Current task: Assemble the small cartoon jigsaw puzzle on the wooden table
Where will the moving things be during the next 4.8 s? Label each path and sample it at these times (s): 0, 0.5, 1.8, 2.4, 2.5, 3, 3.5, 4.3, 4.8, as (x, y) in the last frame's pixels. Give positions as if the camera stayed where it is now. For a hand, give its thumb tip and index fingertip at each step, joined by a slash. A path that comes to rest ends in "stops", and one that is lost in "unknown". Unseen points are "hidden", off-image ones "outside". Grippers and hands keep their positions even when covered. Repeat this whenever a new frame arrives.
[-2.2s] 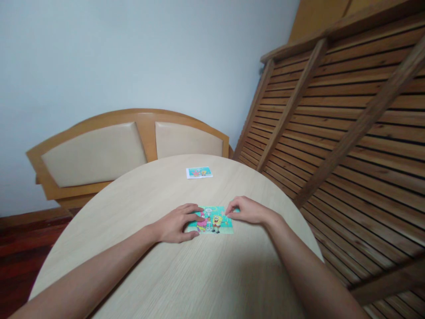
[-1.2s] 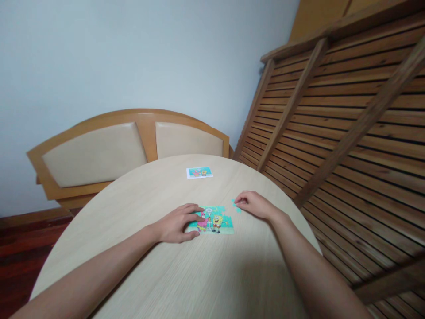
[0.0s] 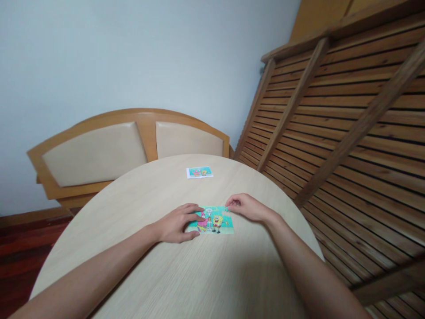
small turquoise puzzle piece: (232, 201) (232, 201) (232, 201) (232, 201) (232, 201) (229, 206) (227, 209) (229, 213) (229, 212)
right hand: (226, 209)/(226, 210) (221, 212)/(223, 213) (225, 213)/(223, 215) (239, 201)/(236, 202) (240, 200)/(235, 200) (232, 207)/(230, 207) (231, 208)/(226, 206) (232, 215)/(228, 210) (235, 215)/(230, 210)

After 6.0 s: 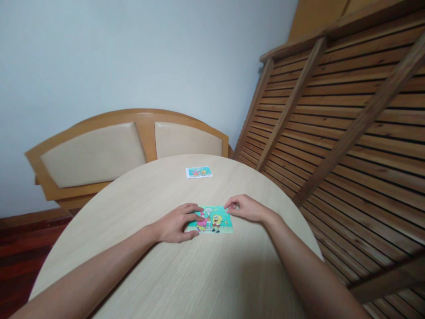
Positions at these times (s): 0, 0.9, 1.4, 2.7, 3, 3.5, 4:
cartoon jigsaw puzzle: (209, 220) (209, 220) (209, 220) (209, 220) (209, 220) (208, 213) (229, 188)
small turquoise puzzle piece: hidden (237, 210) (233, 210) (227, 207) hidden hidden hidden
left hand: (196, 235)/(205, 222) (196, 236)/(204, 222) (196, 235)/(205, 222) (197, 234)/(205, 222) (197, 235)/(206, 222) (196, 228)/(205, 212) (195, 227)/(200, 213)
right hand: (227, 212)/(225, 211) (241, 214)/(237, 210) (236, 214)/(234, 211) (227, 207)/(227, 208) (226, 206)/(225, 207) (207, 226)/(200, 211) (229, 195)/(225, 189)

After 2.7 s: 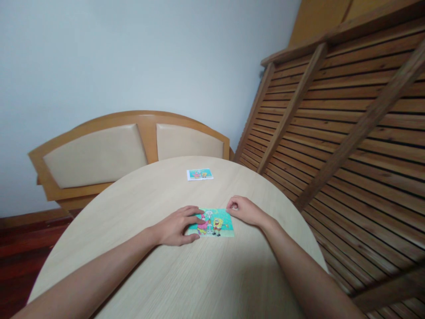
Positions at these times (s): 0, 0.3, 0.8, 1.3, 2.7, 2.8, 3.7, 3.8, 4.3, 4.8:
cartoon jigsaw puzzle: (211, 222) (211, 222) (209, 217) (231, 191) (228, 178) (228, 178) (199, 208) (199, 212) (200, 218) (206, 227)
left hand: (197, 238)/(206, 225) (197, 239)/(207, 225) (197, 231)/(206, 215) (196, 230)/(202, 216) (195, 229)/(202, 210) (195, 229)/(202, 210) (194, 221)/(196, 198) (195, 223)/(197, 200) (195, 232)/(200, 206) (197, 240)/(205, 211)
right hand: (228, 211)/(228, 211) (227, 210)/(226, 210) (208, 229)/(201, 214) (230, 198)/(226, 193) (210, 211)/(213, 197) (213, 205)/(218, 192) (192, 239)/(189, 217) (196, 238)/(193, 208) (204, 233)/(202, 202) (206, 209)/(210, 209)

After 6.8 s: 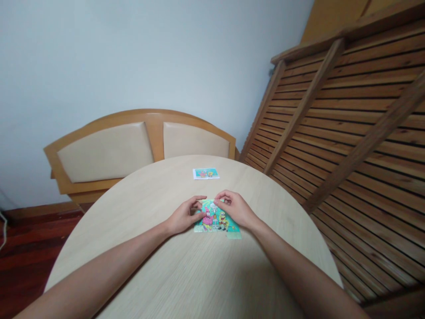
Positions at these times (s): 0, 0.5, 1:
cartoon jigsaw puzzle: (215, 217) (212, 211) (211, 208)
left hand: (208, 214)/(208, 199) (207, 208)/(205, 198) (205, 204)/(204, 193)

